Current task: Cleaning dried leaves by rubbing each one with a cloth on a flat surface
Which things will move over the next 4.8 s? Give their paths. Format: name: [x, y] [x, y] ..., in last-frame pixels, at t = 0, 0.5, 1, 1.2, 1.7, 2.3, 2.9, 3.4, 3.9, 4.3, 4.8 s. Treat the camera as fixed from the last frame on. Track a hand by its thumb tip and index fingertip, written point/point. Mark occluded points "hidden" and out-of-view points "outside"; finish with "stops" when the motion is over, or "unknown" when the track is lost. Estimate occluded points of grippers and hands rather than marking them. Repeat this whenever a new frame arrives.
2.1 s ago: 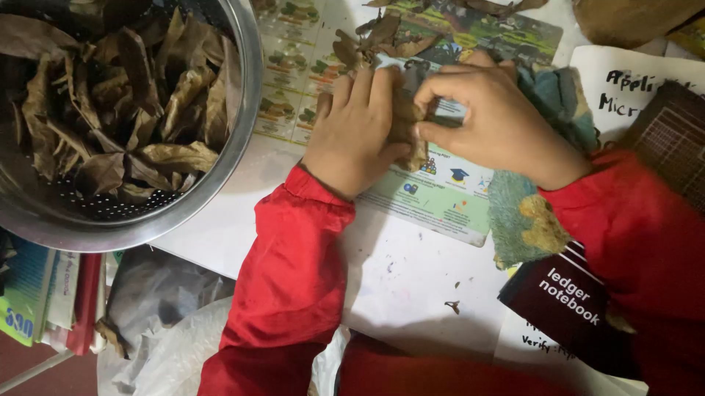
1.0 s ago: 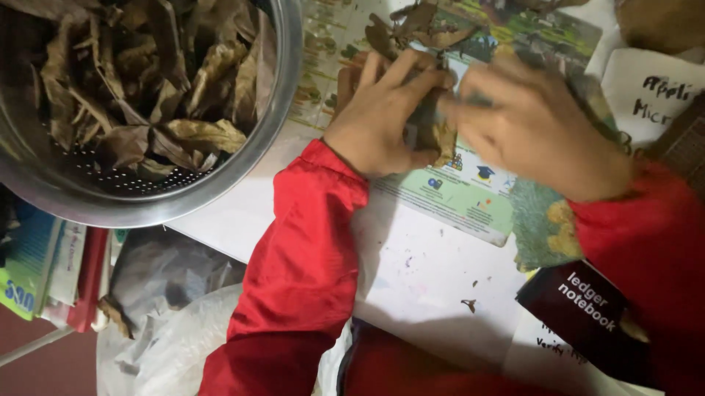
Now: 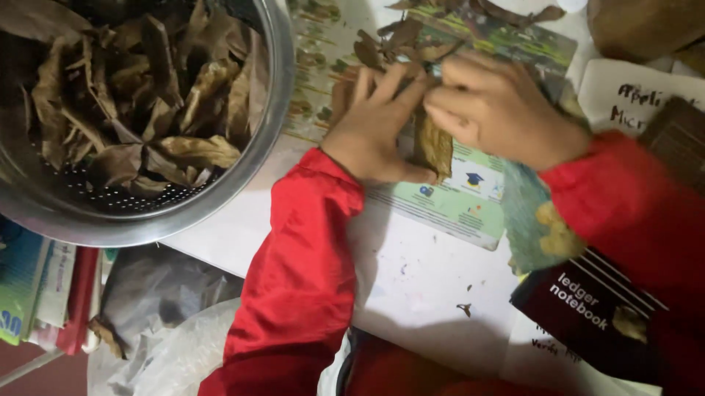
blue-green cloth with yellow pattern: [535, 196] [537, 192] [543, 158] [537, 198] [533, 195] [555, 230] [551, 189] [555, 195] [552, 201] [549, 211] [547, 195]
curled yellow-brown dried leaf: [434, 143] [440, 141] [453, 141] [451, 144] [449, 141] [451, 141] [458, 132] [470, 121] [463, 122] [456, 134] [460, 138]
left hand: [432, 188]/[429, 78] [430, 195]/[443, 67] [442, 167]/[454, 124] [433, 127]/[450, 126] [415, 131]/[424, 147] [440, 143]/[440, 127] [423, 124]/[425, 105] [444, 198]/[465, 149] [444, 191]/[463, 146] [444, 189]/[461, 150] [459, 184]/[440, 159]
right hand: [437, 90]/[460, 110] [454, 81]/[453, 96] [519, 38]/[519, 53] [447, 138]/[449, 132] [461, 125]/[468, 120] [467, 209]/[475, 211] [512, 109]/[509, 110] [511, 101]/[512, 90] [500, 95]/[500, 91] [466, 146]/[455, 138] [502, 109]/[505, 114]

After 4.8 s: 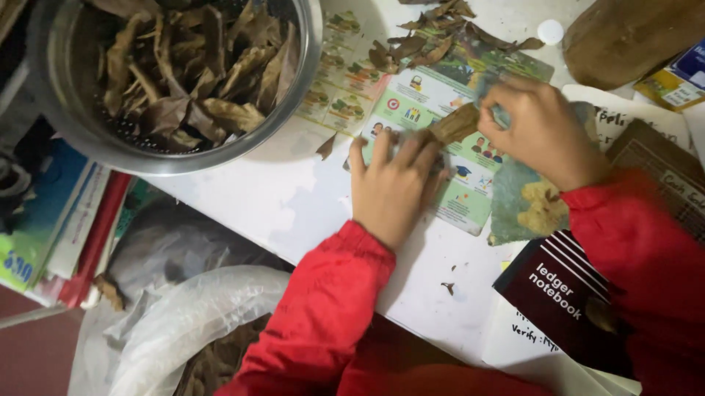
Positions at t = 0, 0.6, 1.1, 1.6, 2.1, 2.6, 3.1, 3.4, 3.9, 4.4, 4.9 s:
blue-green cloth with yellow pattern: [525, 185] [543, 184] [524, 207] [513, 184] [511, 180] [520, 175] stops
curled yellow-brown dried leaf: [452, 126] [453, 147] [448, 133] [451, 143] [311, 158] hidden hidden hidden hidden hidden hidden
handful of dried brown leaves: hidden hidden hidden hidden hidden hidden hidden hidden hidden [237, 345] [221, 369]
left hand: [449, 168]/[434, 144] [453, 165]/[456, 122] [461, 180]/[444, 116] [461, 182]/[437, 126] [326, 177]/[315, 145] [159, 79]/[133, 42] outside/[269, 373] [286, 353]/[235, 308] [269, 347]/[214, 315] [261, 361]/[257, 332] [235, 378]/[237, 357]
right hand: [488, 109]/[491, 114] [484, 143]/[477, 137] [444, 172]/[440, 172] [458, 93]/[459, 101] [465, 93]/[462, 93] [462, 101]/[466, 89] [462, 107]/[465, 97] stops

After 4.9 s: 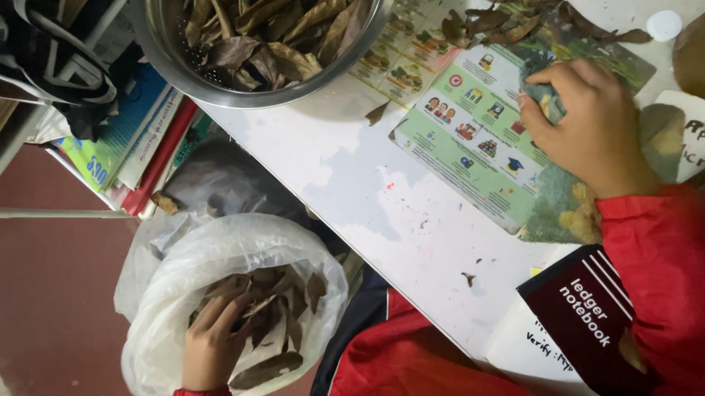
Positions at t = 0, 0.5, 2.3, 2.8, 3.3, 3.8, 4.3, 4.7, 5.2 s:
blue-green cloth with yellow pattern: [571, 189] [572, 196] [583, 189] [582, 195] [582, 190] [590, 189] [586, 182] [581, 189] [568, 187]
flat oval brown dried leaf: hidden hidden hidden hidden hidden [503, 83] [502, 109] [490, 103] [489, 94]
handful of dried brown leaves: [237, 303] [221, 322] [475, 5] [466, 5] [454, 6] stops
left hand: [247, 314]/[252, 296] [226, 334]/[231, 314] [540, 49]/[552, 6] unknown
right hand: [529, 100]/[536, 85] [530, 101]/[537, 85] [592, 73]/[586, 77] [522, 111]/[517, 83] [597, 66]/[586, 47] [590, 66]/[580, 49] [588, 63]/[577, 52] [515, 109]/[511, 90] [493, 112]/[486, 100]

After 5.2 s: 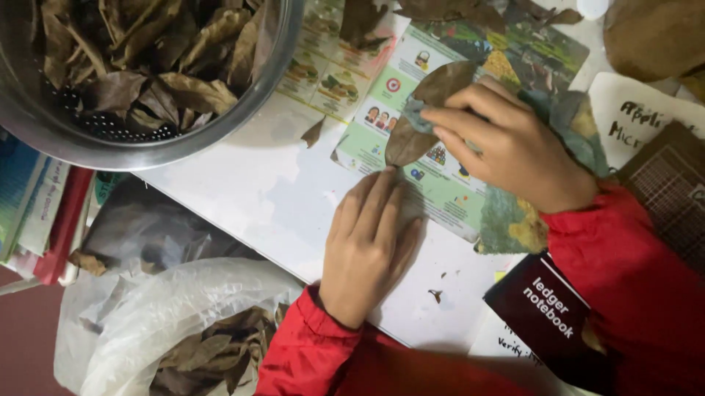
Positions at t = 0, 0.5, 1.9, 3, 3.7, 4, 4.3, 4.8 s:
blue-green cloth with yellow pattern: [520, 204] [515, 185] hidden [699, 193] [439, 132] [456, 106] [495, 173] [508, 112]
flat oval brown dried leaf: [427, 112] [418, 115] [446, 131] [450, 136] [429, 122] [420, 138] [456, 129] [451, 140]
left hand: [420, 217]/[404, 184] [417, 219]/[401, 187] [408, 230]/[394, 194] [408, 232]/[393, 198] [409, 229]/[389, 197] [409, 226]/[388, 193] [408, 226]/[389, 198] [412, 225]/[393, 201]
right hand: [435, 126]/[425, 115] [442, 102]/[434, 89] unknown

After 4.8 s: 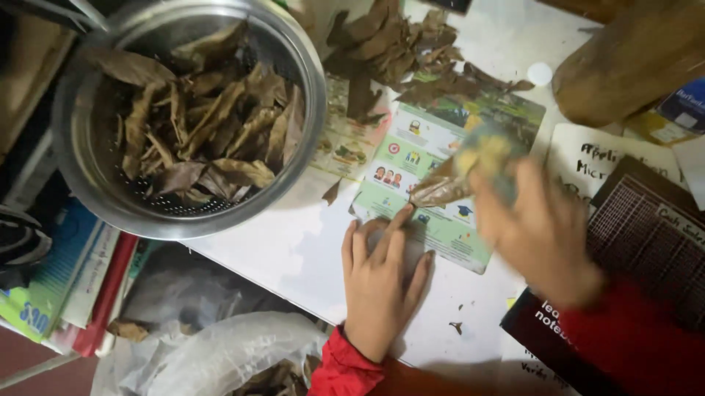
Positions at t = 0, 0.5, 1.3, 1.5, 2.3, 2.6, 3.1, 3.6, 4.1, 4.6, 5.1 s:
blue-green cloth with yellow pattern: [490, 156] [478, 211] [496, 187] [526, 127] [541, 132] [538, 130] [501, 172] [488, 170] [488, 164] [481, 134] [486, 131]
flat oval brown dried leaf: [449, 181] [462, 168] [453, 143] [443, 154] [417, 155] [420, 160] [425, 157] [420, 155] [420, 151] [412, 163] [416, 172]
left hand: [428, 253]/[409, 235] [429, 245]/[410, 229] [433, 247]/[416, 215] [431, 242]/[411, 228] [392, 197]/[389, 201] [403, 207]/[391, 195] [422, 248]/[417, 220] [417, 249]/[410, 219] stops
right hand: [483, 179]/[480, 175] [450, 240]/[443, 221] [440, 199]/[439, 185] [496, 146]/[486, 120] [513, 134]/[494, 113] [512, 136]/[496, 115] [429, 186]/[414, 179] [432, 199]/[424, 195] [437, 199]/[435, 192] [436, 163]/[436, 152] [426, 159]/[433, 133]

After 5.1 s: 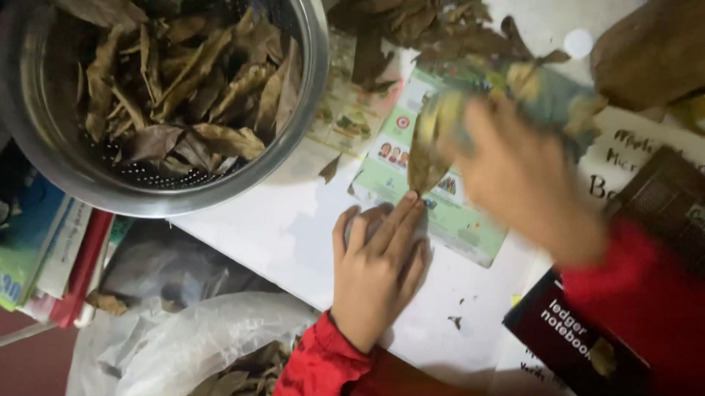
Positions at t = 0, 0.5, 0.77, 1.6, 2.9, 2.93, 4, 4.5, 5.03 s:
blue-green cloth with yellow pattern: [518, 105] [543, 78] [520, 123] [488, 171] [537, 77] [530, 83] [559, 75] [569, 78] [562, 87]
flat oval brown dried leaf: [430, 148] [442, 141] [444, 131] [447, 127] [433, 130] [431, 131] [453, 145] [437, 182] [419, 185]
left hand: [422, 235]/[421, 198] [425, 235]/[423, 200] [426, 235]/[425, 201] [428, 232]/[422, 204] [425, 228]/[422, 195] [424, 228]/[422, 194] [438, 223]/[440, 205] [419, 190]/[408, 149] [402, 192]/[383, 201]
right hand: [442, 134]/[453, 103] [496, 120]/[478, 91] [462, 172]/[444, 156] [460, 249]/[451, 236] [479, 140]/[472, 111] [460, 161]/[467, 124] [492, 102]/[481, 99] [527, 83]/[528, 96] [499, 129]/[485, 109]

